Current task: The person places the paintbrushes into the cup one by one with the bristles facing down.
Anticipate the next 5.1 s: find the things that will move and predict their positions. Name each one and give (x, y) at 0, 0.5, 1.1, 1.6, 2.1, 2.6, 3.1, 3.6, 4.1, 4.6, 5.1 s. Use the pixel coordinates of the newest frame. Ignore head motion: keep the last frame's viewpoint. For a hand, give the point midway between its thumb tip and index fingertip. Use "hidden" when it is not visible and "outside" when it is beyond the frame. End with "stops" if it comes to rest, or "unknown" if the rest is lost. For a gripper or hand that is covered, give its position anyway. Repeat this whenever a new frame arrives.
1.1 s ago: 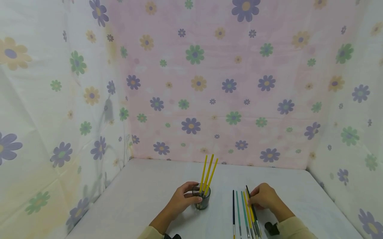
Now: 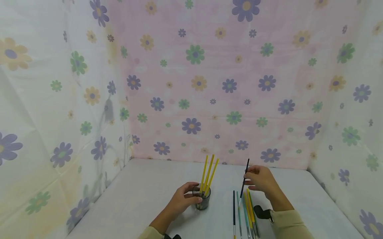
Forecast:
black paintbrush: (244, 182) (238, 176) (223, 173) (215, 181) (212, 184) stops
right hand: (241, 173) (237, 166) (226, 165) (215, 172) (211, 177) (210, 179) (211, 179) (217, 179) (230, 183) (241, 188) (250, 193)

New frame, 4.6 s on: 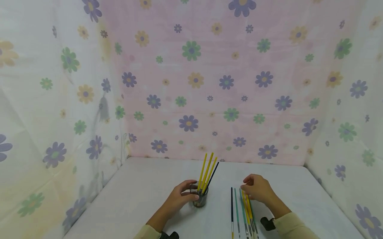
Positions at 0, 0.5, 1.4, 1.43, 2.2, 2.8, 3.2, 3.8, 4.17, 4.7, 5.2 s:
teal paintbrush: hidden (252, 213) (252, 213) (252, 213) (252, 213) (253, 211) (254, 211) (254, 210) (253, 204) (249, 190) (240, 180)
right hand: (238, 185) (248, 190) (244, 199) (244, 199) (243, 199) (244, 198) (245, 198) (246, 197) (246, 191) (242, 177) (238, 166)

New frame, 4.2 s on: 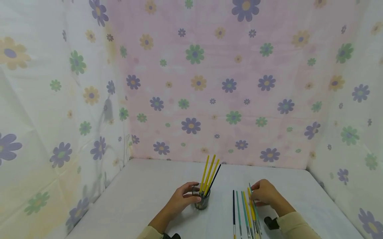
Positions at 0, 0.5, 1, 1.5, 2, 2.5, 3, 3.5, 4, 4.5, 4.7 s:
teal paintbrush: (255, 206) (251, 193) (242, 183) (236, 177) (221, 177) (214, 183) (212, 186) (212, 186) (210, 181) stops
right hand: (248, 193) (244, 180) (240, 168) (237, 164) (225, 166) (215, 174) (212, 177) (214, 175) (226, 176) (238, 180) (243, 185)

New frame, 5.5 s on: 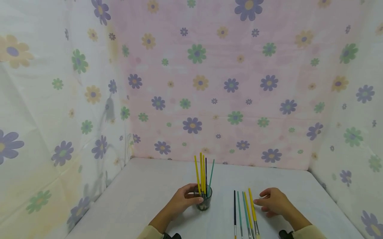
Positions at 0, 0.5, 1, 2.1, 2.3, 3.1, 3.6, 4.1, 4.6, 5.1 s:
thick yellow paintbrush: (254, 213) (254, 212) (254, 212) (252, 196) (251, 191) (244, 179) (238, 171) (224, 177) (217, 184) (215, 187)
right hand: (253, 199) (247, 202) (247, 203) (246, 186) (243, 180) (241, 169) (237, 165) (226, 169) (215, 178) (214, 180)

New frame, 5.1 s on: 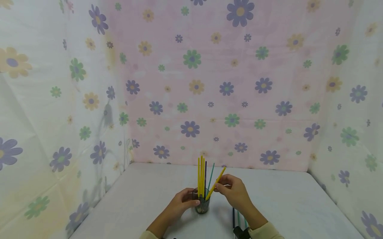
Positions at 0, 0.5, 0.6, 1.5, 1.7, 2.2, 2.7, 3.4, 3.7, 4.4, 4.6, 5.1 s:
right hand: (212, 182) (214, 181) (214, 181) (213, 182) (216, 181) (229, 181) (242, 188) (243, 204) (242, 206) stops

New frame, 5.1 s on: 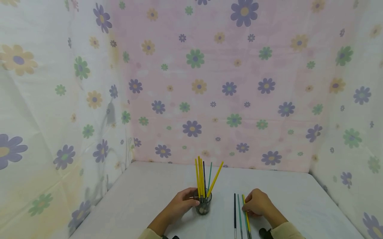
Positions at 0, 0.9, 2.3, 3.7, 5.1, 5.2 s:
thin yellow paintbrush: (247, 217) (246, 193) (232, 174) (214, 189) stops
right hand: (241, 206) (242, 182) (233, 166) (213, 182) (223, 191) (226, 192)

